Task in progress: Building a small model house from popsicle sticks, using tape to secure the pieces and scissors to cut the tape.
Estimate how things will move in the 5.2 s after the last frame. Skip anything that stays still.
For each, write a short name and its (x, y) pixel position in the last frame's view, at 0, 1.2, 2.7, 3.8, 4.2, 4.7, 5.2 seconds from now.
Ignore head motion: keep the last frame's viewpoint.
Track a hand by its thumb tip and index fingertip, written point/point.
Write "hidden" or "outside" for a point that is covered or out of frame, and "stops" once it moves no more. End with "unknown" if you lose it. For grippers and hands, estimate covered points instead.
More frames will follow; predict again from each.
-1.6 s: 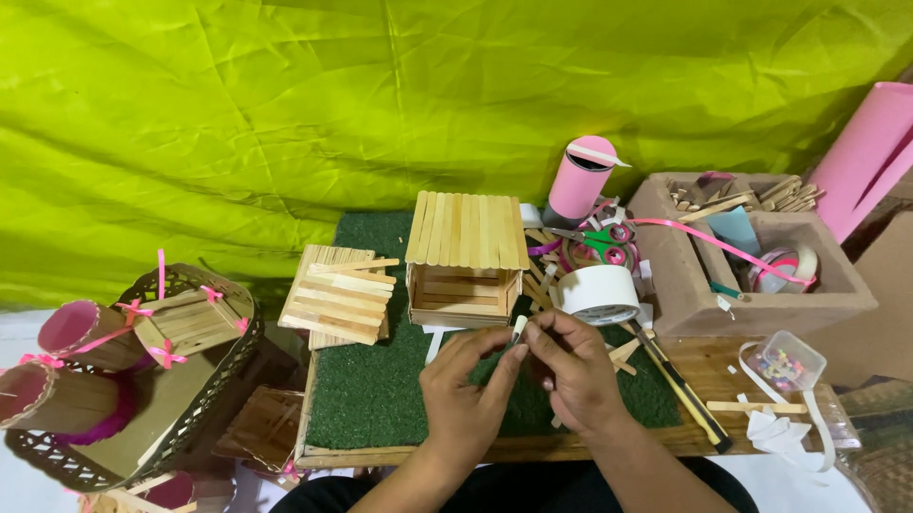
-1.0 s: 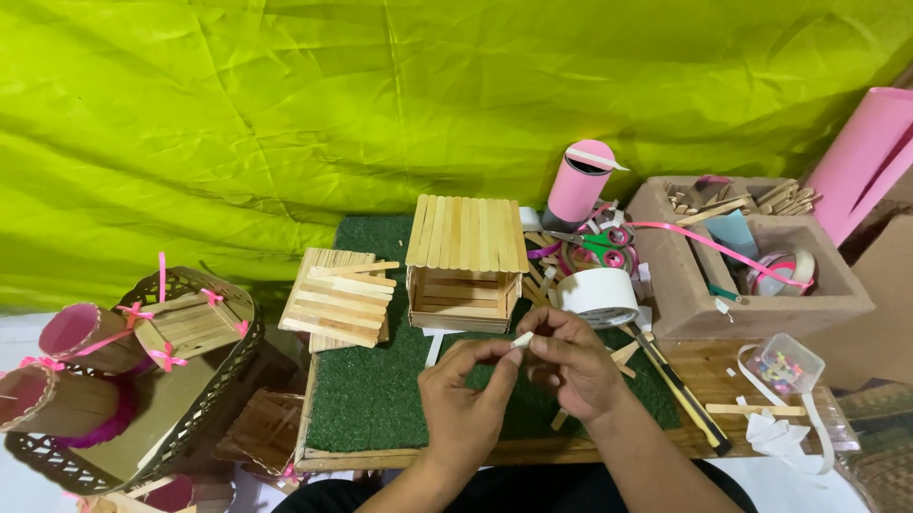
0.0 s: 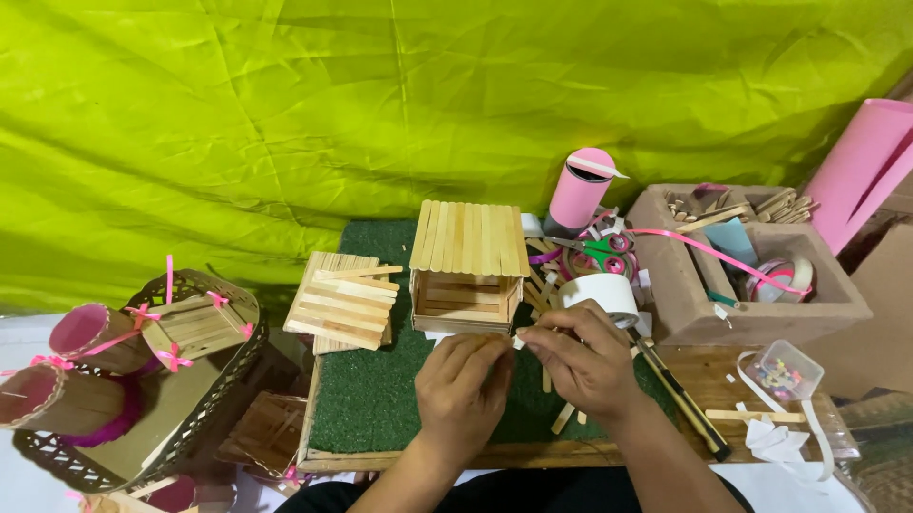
small piece of white tape: (518, 342) (527, 348) (500, 335) (581, 321) (538, 362) (526, 360) (522, 360)
left hand: (508, 349)/(505, 342) (522, 363)/(519, 349) (491, 341)/(491, 332) (459, 342)/(398, 324) (519, 375)/(524, 351) (517, 371)/(521, 358) (510, 361)/(515, 361)
right hand: (529, 340)/(523, 332) (539, 358)/(533, 350) (539, 339)/(527, 341) (597, 325)/(592, 326) (555, 367)/(548, 366) (541, 369)/(530, 365) (539, 366)/(533, 367)

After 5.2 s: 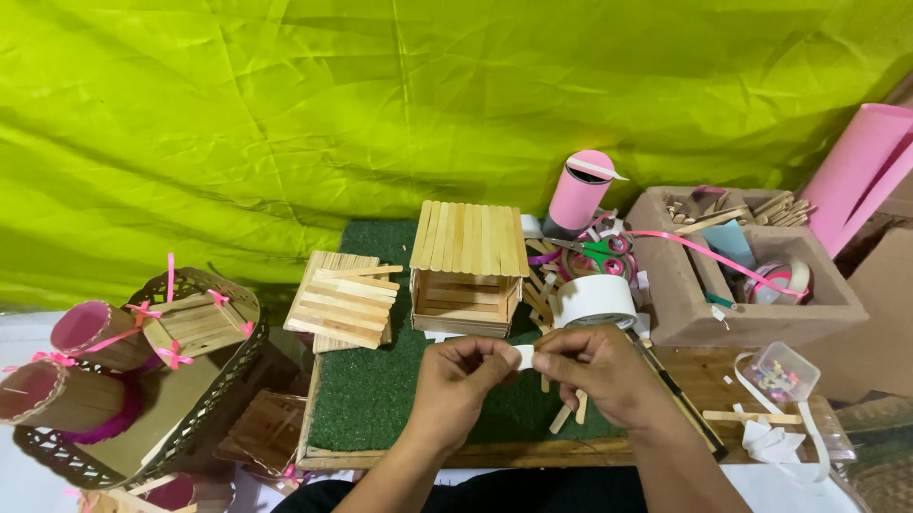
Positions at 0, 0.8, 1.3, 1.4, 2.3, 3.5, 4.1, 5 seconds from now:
small piece of white tape: (524, 356) (495, 291) (502, 286) (503, 286) (509, 285) stops
left hand: (511, 357)/(517, 357) (486, 288)/(485, 294) (493, 285)/(490, 287) (495, 282)/(492, 285) (501, 283)/(498, 285) (502, 284)/(500, 287) (504, 283)/(504, 286) (501, 281)/(507, 287)
right hand: (539, 362)/(534, 364) (549, 322)/(547, 309) (523, 299)/(538, 271) (519, 298)/(535, 268) (512, 285)/(524, 270) stops

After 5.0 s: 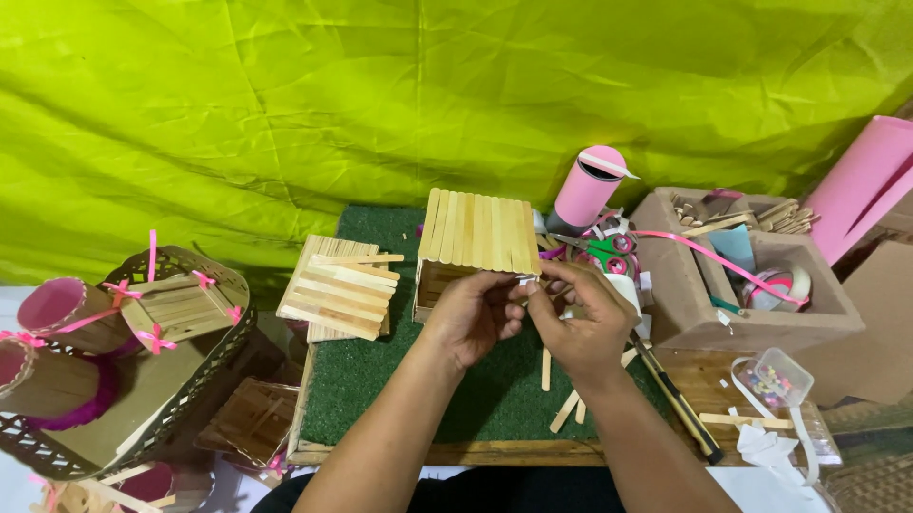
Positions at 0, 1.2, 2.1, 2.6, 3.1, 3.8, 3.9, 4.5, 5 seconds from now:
right hand: (532, 276)/(544, 262) (535, 283)/(537, 271) (529, 281)/(534, 269) (532, 278)/(536, 270) (543, 274)/(534, 269) stops

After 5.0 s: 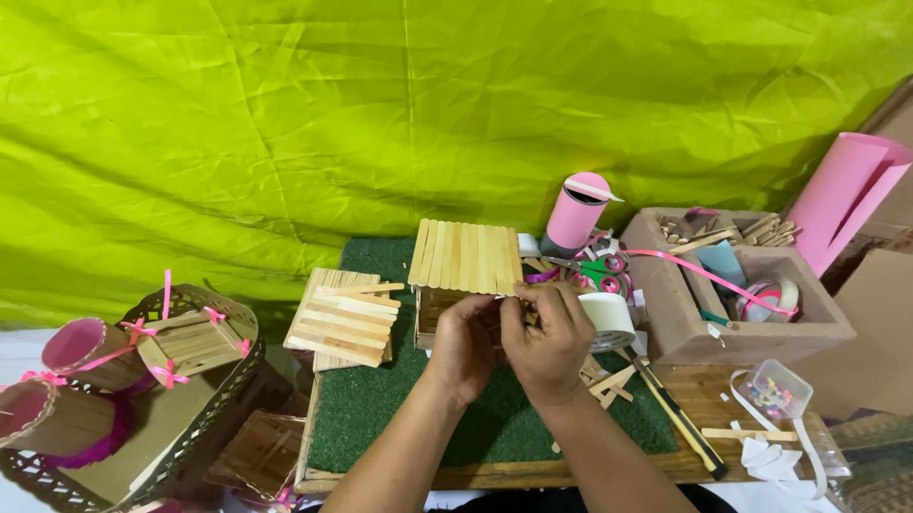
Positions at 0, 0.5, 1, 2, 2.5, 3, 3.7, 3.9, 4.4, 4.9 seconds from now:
left hand: (489, 293)/(513, 298) (481, 290)/(510, 299) (500, 295)/(510, 304) (504, 312)/(506, 298) (497, 319)/(512, 293) (489, 313)/(507, 293) (497, 295)/(507, 298) (496, 305)/(501, 304) (434, 322)/(403, 274) (440, 312)/(418, 300)

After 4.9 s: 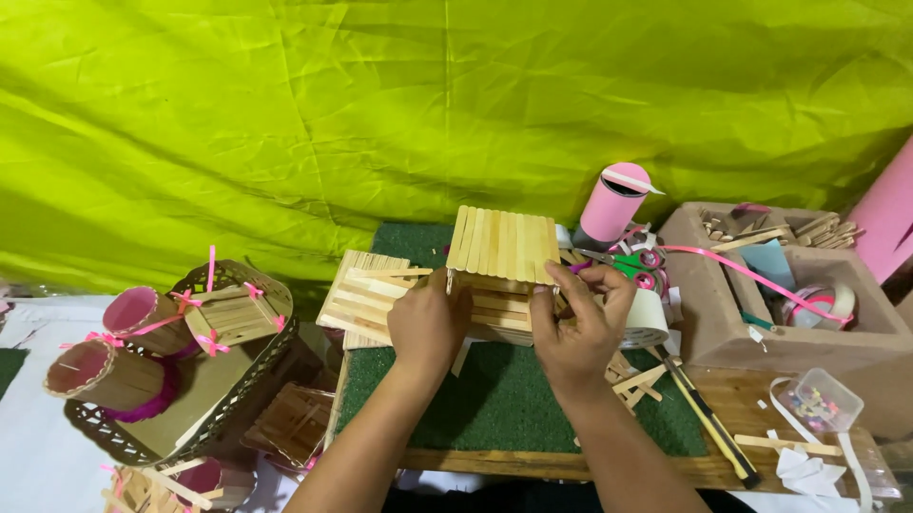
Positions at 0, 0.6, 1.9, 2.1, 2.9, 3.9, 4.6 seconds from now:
right hand: (544, 282)/(548, 265) (472, 345)/(470, 331) (460, 295)/(472, 290) (483, 291)/(487, 297) (500, 314)/(469, 289) (537, 329)/(548, 317) (548, 301)/(553, 332)

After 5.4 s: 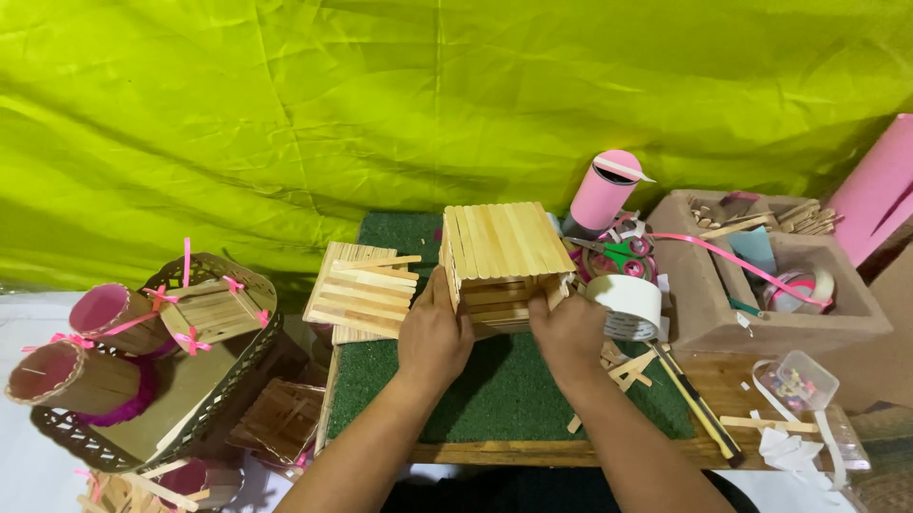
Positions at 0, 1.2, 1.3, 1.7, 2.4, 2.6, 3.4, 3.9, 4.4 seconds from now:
popsicle stick house: (505, 266) (502, 267) (502, 267) (519, 268) (521, 278) (523, 279) (493, 239) (489, 251) (479, 252)
left hand: (462, 306)/(439, 269) (461, 299)/(438, 270) (461, 302)/(438, 270) (490, 340)/(449, 264) (492, 344)/(482, 312) (498, 345)/(479, 337) (445, 286)/(430, 250) (452, 283)/(429, 251) (431, 282)/(423, 247)
right hand: (544, 297)/(552, 325) (539, 293)/(550, 321) (538, 288)/(546, 317) (572, 287)/(585, 314) (560, 242)/(565, 246) (551, 233)/(556, 235) (538, 242)/(553, 273) (518, 268)/(542, 296) (520, 310)/(535, 284)

